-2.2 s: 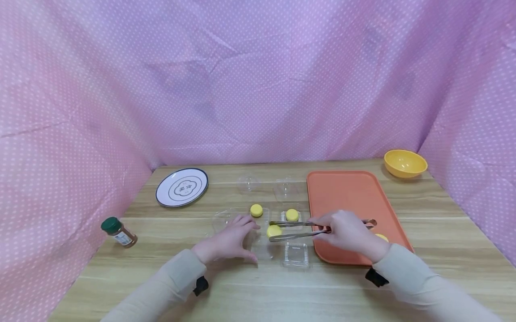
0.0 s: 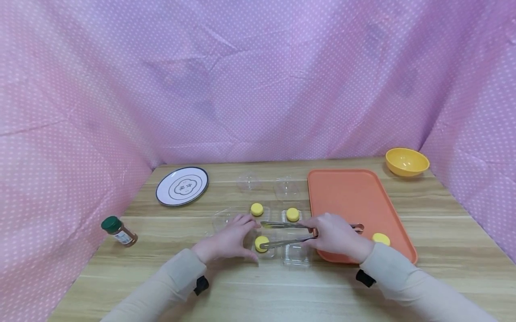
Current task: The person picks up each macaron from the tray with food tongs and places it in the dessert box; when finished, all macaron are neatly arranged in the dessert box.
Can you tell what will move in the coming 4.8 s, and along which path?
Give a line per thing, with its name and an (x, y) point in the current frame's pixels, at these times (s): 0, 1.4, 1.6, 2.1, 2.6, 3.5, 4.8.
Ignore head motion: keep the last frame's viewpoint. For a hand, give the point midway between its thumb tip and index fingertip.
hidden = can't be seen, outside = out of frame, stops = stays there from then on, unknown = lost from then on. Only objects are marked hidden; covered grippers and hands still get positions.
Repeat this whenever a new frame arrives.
metal food tongs: (311, 233) (366, 226) (372, 228) (381, 228) (391, 229) (429, 240) (431, 252)
left hand: (258, 246) (272, 239) (279, 244) (290, 251) stops
right hand: (298, 237) (356, 228) (362, 230) (371, 230) (382, 231) (418, 244) (421, 256)

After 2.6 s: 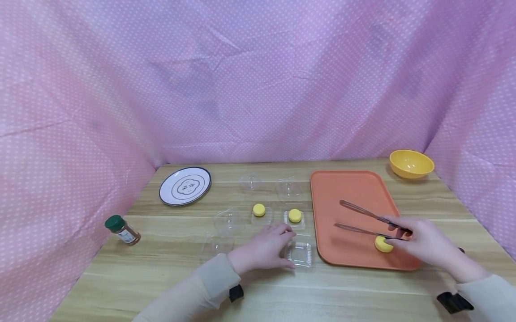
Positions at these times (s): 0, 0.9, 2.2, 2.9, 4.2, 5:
metal food tongs: (394, 232) (433, 243) (435, 255) (434, 253) (412, 238) (380, 240)
yellow macaron: (384, 243) (384, 243) (384, 243) (381, 243) (357, 227) (328, 237)
right hand: (385, 233) (422, 247) (425, 259) (424, 258) (400, 240) (368, 244)

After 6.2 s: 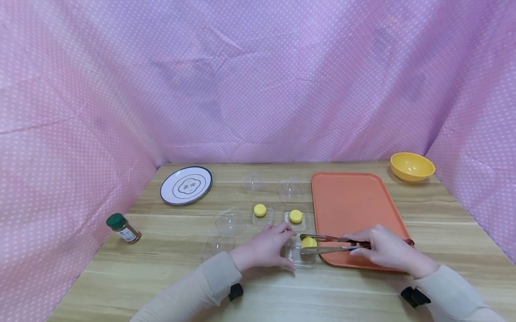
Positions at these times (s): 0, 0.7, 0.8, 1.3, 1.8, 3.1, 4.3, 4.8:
metal food tongs: (357, 244) (360, 244) (361, 244) (362, 245) (369, 240) (436, 223) (443, 227) (443, 229)
right hand: (345, 249) (347, 247) (347, 248) (349, 249) (356, 243) (432, 219) (441, 223) (439, 224)

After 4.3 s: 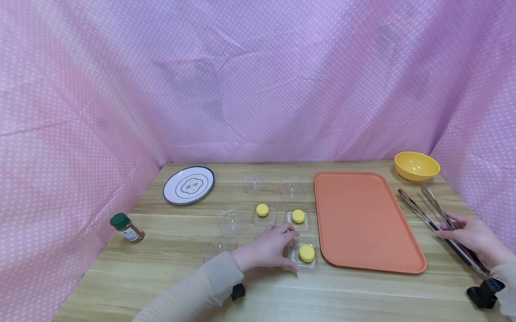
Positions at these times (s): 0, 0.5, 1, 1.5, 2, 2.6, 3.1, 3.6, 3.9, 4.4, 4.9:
left hand: (298, 254) (298, 254) (298, 254) (298, 254) (298, 254) (282, 245) (255, 252) (234, 258) (231, 259) (228, 257) (220, 249)
right hand: (446, 223) (444, 224) (444, 223) (443, 216) (417, 213) (378, 223) (347, 236) (332, 240) (326, 239) (321, 241) (315, 242)

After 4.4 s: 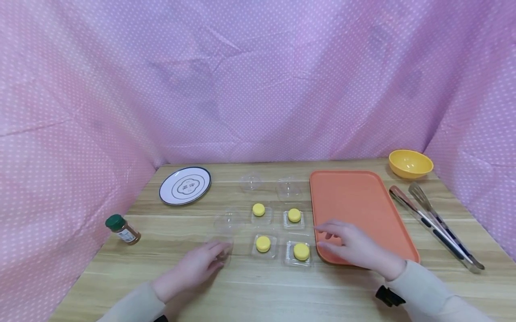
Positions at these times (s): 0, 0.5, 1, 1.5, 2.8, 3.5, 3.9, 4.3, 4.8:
clear plastic dome lid: (219, 249) (212, 246) (209, 239) (223, 230) (283, 229) (291, 240) (294, 246) (297, 248) (299, 249)
left hand: (224, 257) (216, 249) (212, 241) (225, 230) (274, 219) (278, 228) (287, 246) (288, 249) (292, 253)
right hand: (316, 239) (310, 240) (306, 241) (300, 239) (289, 237) (293, 241) (299, 247) (301, 251) (303, 254)

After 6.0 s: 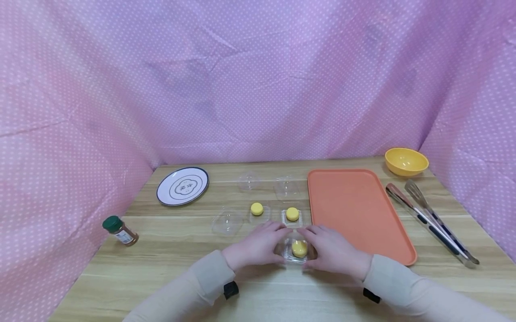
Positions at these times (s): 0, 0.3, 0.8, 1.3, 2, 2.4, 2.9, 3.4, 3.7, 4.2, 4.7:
clear plastic dome lid: (227, 223) (227, 223) (227, 223) (227, 223) (227, 223) (227, 223) (225, 223) (226, 222) (227, 222) (224, 218) (219, 209)
left hand: (289, 249) (290, 249) (289, 250) (289, 249) (254, 224) (233, 224) (225, 233) (226, 234) (226, 232) (223, 224) (220, 211)
right hand: (299, 251) (299, 251) (298, 253) (298, 253) (299, 241) (298, 236) (297, 234) (294, 235) (294, 235) (286, 234) (281, 234)

